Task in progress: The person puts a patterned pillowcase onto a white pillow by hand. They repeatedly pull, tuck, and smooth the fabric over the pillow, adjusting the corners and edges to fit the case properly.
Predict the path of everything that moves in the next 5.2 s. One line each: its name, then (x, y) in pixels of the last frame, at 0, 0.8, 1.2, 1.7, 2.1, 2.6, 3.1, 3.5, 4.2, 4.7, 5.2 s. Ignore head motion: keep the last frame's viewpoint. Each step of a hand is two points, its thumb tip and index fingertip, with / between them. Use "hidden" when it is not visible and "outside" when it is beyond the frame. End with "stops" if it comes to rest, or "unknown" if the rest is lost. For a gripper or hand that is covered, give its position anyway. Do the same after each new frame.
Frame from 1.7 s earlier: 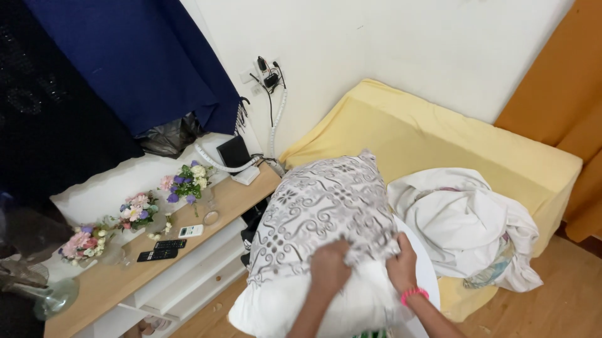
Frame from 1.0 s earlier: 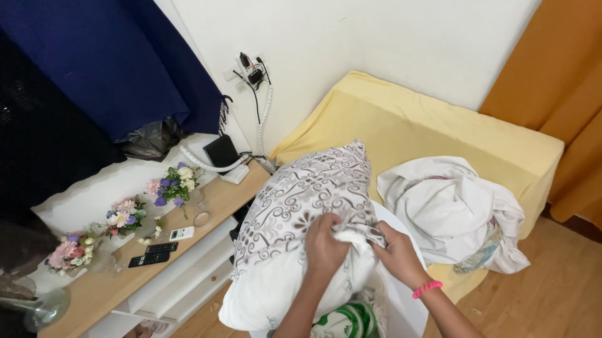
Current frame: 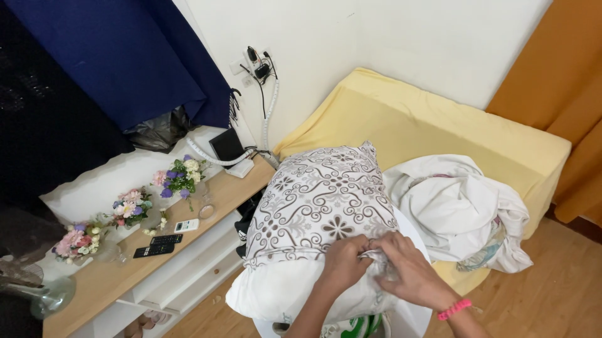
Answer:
patterned pillowcase: (322, 205) (328, 204) (334, 206) (326, 200) (345, 211) (344, 205) (351, 216) (351, 210) (356, 208) (356, 209) (360, 204)
white pillow: (306, 289) (322, 290) (324, 289) (349, 287) (352, 303) (356, 298) (352, 311) (356, 311) (366, 301) (368, 298) (377, 295)
left hand: (370, 260)/(364, 251) (319, 250)/(316, 242) (302, 244)/(300, 229) (331, 233)/(328, 219) (321, 272)/(320, 254) (322, 265)/(323, 245) (316, 281)/(313, 267) (322, 272)/(319, 262) (338, 281)/(321, 259) (327, 256)/(324, 256) (337, 264)/(333, 260)
right hand: (382, 275)/(376, 247) (353, 251)/(342, 237) (343, 251)/(336, 233) (362, 221)/(356, 212) (363, 267)/(355, 250) (376, 259)/(365, 241) (362, 286)/(357, 258) (337, 295)/(336, 256) (355, 268)/(359, 252) (338, 323)/(336, 259) (342, 252)/(352, 242)

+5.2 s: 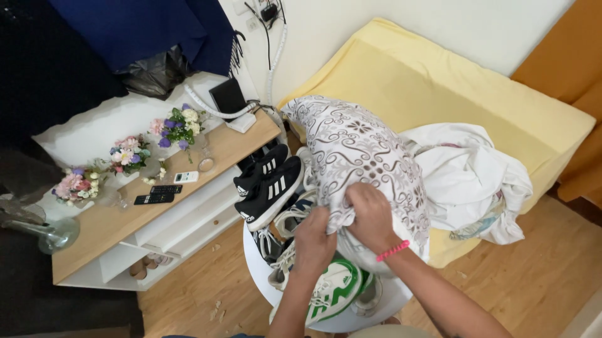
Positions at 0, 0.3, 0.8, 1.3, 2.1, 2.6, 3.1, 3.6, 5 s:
patterned pillowcase: (362, 161) (358, 171) (351, 161) (344, 157) (344, 157) (341, 159) stops
white pillow: (369, 252) (353, 257) (353, 247) (361, 239) (358, 250) (359, 247) (342, 252) (351, 247) (341, 242)
left hand: (332, 220)/(328, 216) (329, 228)/(313, 199) (315, 234)/(309, 202) (343, 216)/(341, 203) (369, 212)/(366, 186) (355, 202)/(354, 192) (378, 239)/(369, 190) (364, 210)/(368, 196) (365, 197)/(366, 193)
right hand: (338, 209)/(349, 200) (325, 224)/(323, 206) (373, 224)/(368, 204) (409, 197)/(403, 190) (381, 202)/(375, 190) (371, 203)/(366, 189) (388, 218)/(381, 198) (401, 219)/(396, 205) (381, 213)/(375, 196)

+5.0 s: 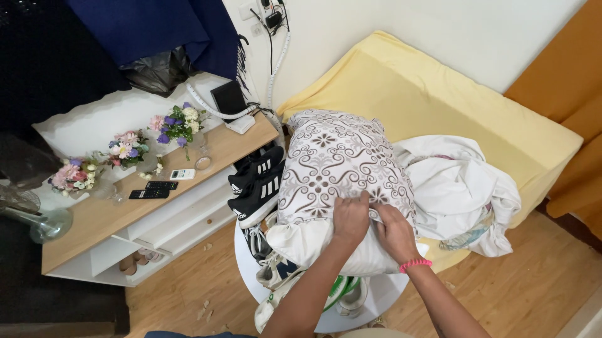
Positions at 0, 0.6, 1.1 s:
patterned pillowcase: (340, 169) (334, 157) (329, 161)
white pillow: (339, 249) (315, 224) (318, 232)
left hand: (364, 206)/(365, 201) (337, 169)/(331, 154) (387, 218)/(372, 168)
right hand: (379, 221)/(374, 204) (391, 210)/(379, 187) (393, 196)/(381, 174)

